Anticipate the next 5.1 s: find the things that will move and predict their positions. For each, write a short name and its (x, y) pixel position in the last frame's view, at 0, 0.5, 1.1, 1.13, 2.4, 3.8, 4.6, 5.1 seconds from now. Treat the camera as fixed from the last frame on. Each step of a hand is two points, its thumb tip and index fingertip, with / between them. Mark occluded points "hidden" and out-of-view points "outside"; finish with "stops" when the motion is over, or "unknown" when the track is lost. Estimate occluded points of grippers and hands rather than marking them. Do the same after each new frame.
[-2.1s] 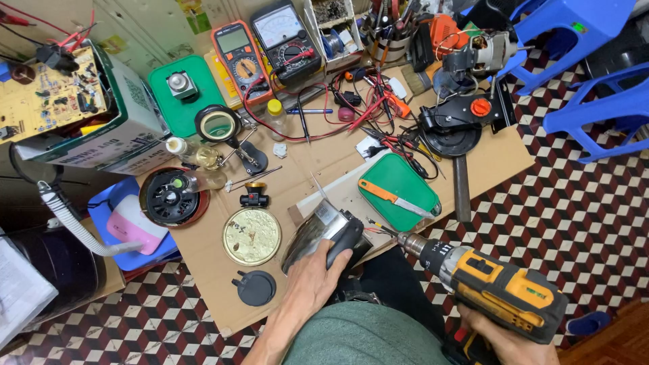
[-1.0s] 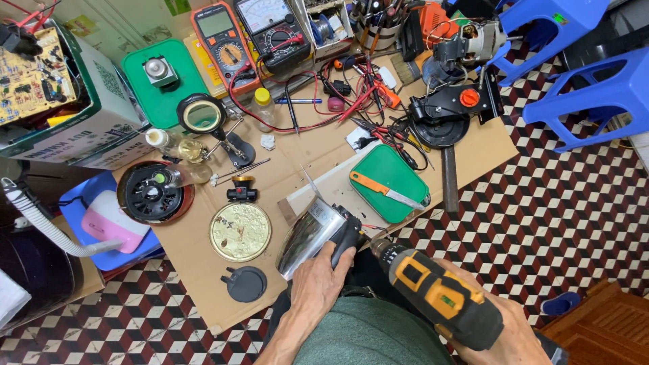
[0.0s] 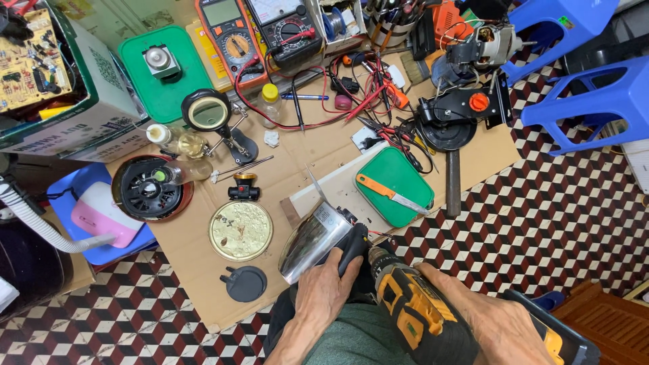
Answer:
yellow and black cordless drill: (418, 309) (419, 306) (419, 306) (419, 306) (415, 303) (495, 164) (489, 142) (489, 142)
steel electric kettle with black handle: (320, 239) (321, 238) (321, 239) (321, 239) (320, 239) (296, 212) (303, 214) (272, 247)
left hand: (359, 261)/(341, 268) (359, 261)/(340, 268) (359, 261)/(340, 265) (359, 261)/(340, 265) (359, 261)/(341, 266) (327, 260)/(313, 247) (334, 257)/(328, 246) (275, 312)/(270, 311)
right hand: (475, 344)/(436, 263) (475, 344)/(427, 256) (472, 332)/(415, 247) (468, 327)/(414, 247) (464, 322)/(410, 253) (491, 152)/(480, 156) (402, 176)/(394, 170) (352, 195)/(335, 189)

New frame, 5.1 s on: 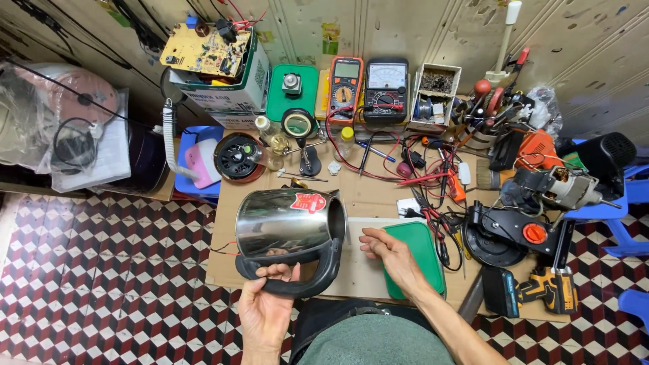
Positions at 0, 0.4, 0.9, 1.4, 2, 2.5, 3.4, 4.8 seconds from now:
steel electric kettle with black handle: (291, 233) (306, 237) (346, 266) (308, 264) (307, 259) (315, 260) (311, 262) (306, 260)
black round kettle base cover: (495, 242) (495, 242) (495, 242) (495, 242) (495, 242) (502, 245) (496, 251) (376, 250)
left hand: (262, 278)/(260, 275) (304, 287)/(299, 278) (317, 319)/(322, 306) (264, 265)/(272, 250) (271, 262)/(266, 223) (277, 267)/(275, 236) (276, 265)/(269, 234) (262, 268)/(261, 244)
right hand: (372, 241)/(363, 231) (384, 249)/(377, 241) (385, 237)/(372, 234) (333, 260)/(343, 239) (340, 258)/(352, 236) (481, 263)/(494, 254) (483, 262)/(489, 261) (397, 242)/(407, 231)

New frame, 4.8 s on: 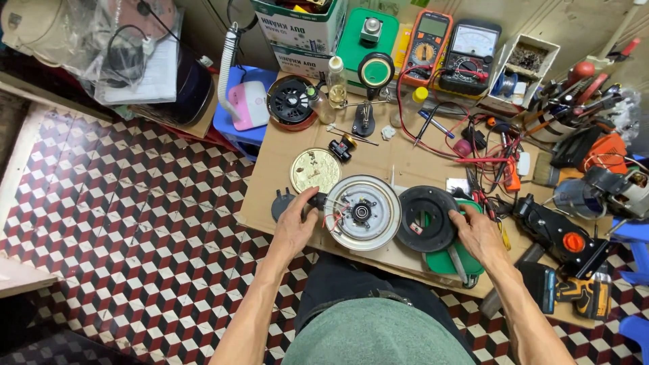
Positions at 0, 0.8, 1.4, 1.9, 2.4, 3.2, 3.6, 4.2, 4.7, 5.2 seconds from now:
steel electric kettle with black handle: (361, 212) (362, 214) (361, 213) (365, 215) (359, 216) (327, 191) (338, 208) (367, 231) (378, 240) (392, 241)
black round kettle base cover: (426, 218) (427, 222) (427, 222) (427, 222) (427, 222) (427, 222) (427, 222) (433, 228) (440, 179) (426, 174)
red and black needle-nose pliers: hidden hidden hidden hidden hidden hidden hidden hidden (493, 197) (479, 190)
left hand: (316, 211)/(316, 188) (320, 215)/(325, 187) (330, 233)/(326, 188) (353, 252)/(319, 199) (338, 236)/(321, 185) (353, 230)/(355, 222) (329, 205)/(329, 203) (346, 203)/(350, 190) (351, 210)/(353, 200) (363, 223)/(362, 210)
right hand: (453, 213)/(461, 206) (382, 228)/(401, 211) (389, 215)/(403, 202) (404, 226)/(404, 220) (386, 243)/(385, 249) (368, 211)/(379, 204) (372, 202)/(377, 193) (459, 229)/(478, 232) (470, 196)/(478, 198) (473, 199)/(481, 192)

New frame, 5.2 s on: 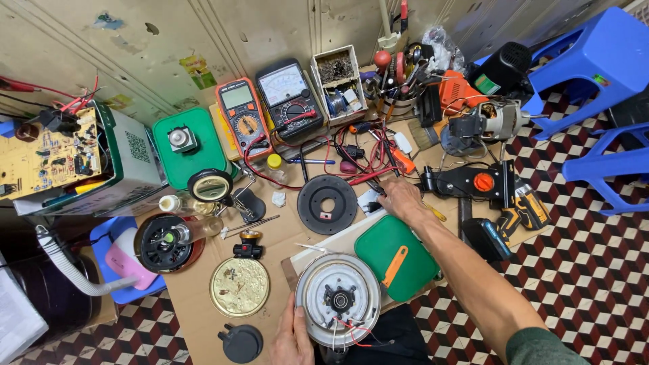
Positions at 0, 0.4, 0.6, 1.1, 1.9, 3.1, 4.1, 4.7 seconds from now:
red and black needle-nose pliers: (377, 187) (396, 187) (419, 197) (403, 290) (402, 295) (386, 305) (408, 320) (401, 328)
left hand: (298, 311)/(292, 293) (300, 307)/(292, 291) (300, 309)/(291, 291) (292, 322)/(282, 297) (320, 318)/(321, 299) (350, 333)/(349, 313) (356, 324)/(356, 312) (357, 329)/(355, 323)
right hand: (379, 197)/(381, 184) (399, 188)/(398, 178) (420, 182)/(421, 174) (384, 272)/(395, 276) (391, 295)/(384, 286) (369, 314)/(369, 306) (410, 339)/(411, 347) (425, 342)/(405, 306)

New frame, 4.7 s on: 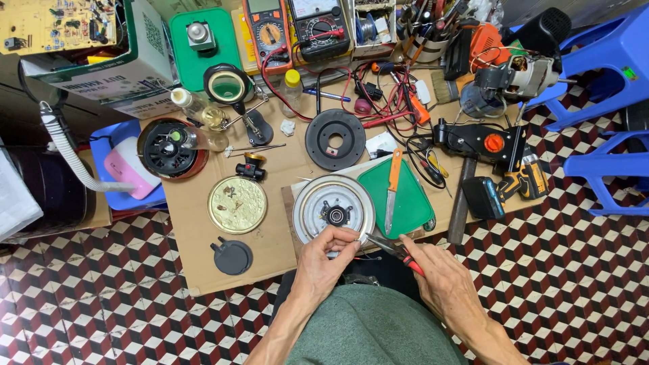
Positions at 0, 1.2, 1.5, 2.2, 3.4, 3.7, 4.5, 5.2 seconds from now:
red and black needle-nose pliers: (398, 252) (393, 269) (393, 267) (393, 268) (390, 271) (393, 264) (387, 264) (385, 262)
left hand: (357, 246)/(355, 241) (355, 243)/(355, 236) (352, 243)/(355, 235) (352, 242)/(355, 236) (351, 241)/(353, 236) (353, 239)/(354, 234) (349, 234)/(349, 231) (347, 235)/(350, 232)
right hand: (417, 270)/(405, 234) (398, 283)/(397, 298) (398, 279)/(397, 294) (394, 276)/(386, 292) (391, 280)/(382, 296) (394, 271)/(385, 287) (387, 272)/(377, 288) (385, 271)/(377, 286)

